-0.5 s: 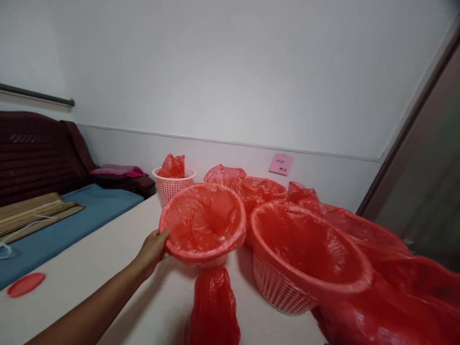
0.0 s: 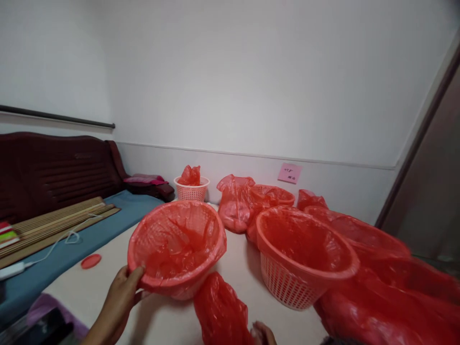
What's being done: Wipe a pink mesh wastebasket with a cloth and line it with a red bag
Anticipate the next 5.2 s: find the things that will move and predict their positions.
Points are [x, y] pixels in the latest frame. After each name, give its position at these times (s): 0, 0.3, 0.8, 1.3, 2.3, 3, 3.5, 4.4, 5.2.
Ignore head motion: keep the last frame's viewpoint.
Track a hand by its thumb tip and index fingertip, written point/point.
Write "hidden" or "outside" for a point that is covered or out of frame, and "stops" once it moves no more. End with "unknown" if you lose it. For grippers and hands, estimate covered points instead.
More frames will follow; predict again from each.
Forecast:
pink mesh wastebasket: [178, 255] [169, 265] [155, 287] [162, 299] [185, 335] outside outside [152, 284] [152, 284]
red liner bag: [178, 243] [169, 254] [154, 276] [161, 289] [184, 331] [186, 341] [186, 335] [214, 327] outside
small crumpled red bag: [220, 311] [224, 315] [234, 322] [229, 299] stops
left hand: [149, 265]/[147, 265] [134, 281]/[131, 281] [110, 315]/[108, 313] unknown

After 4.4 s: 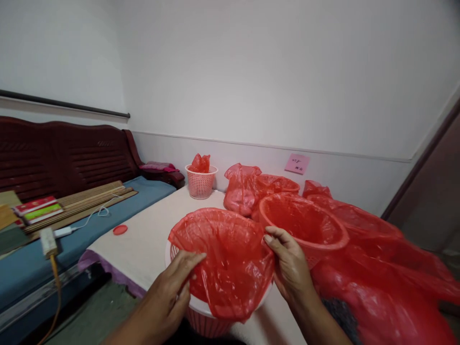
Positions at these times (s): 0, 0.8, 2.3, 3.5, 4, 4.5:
red liner bag: [223, 261] [233, 275] [206, 236] hidden hidden [217, 300]
left hand: [188, 279]/[205, 255] [177, 241]/[189, 232] [176, 255]/[179, 259] unknown
right hand: [265, 235]/[268, 229] [303, 259]/[311, 243] [228, 253]/[220, 246] unknown

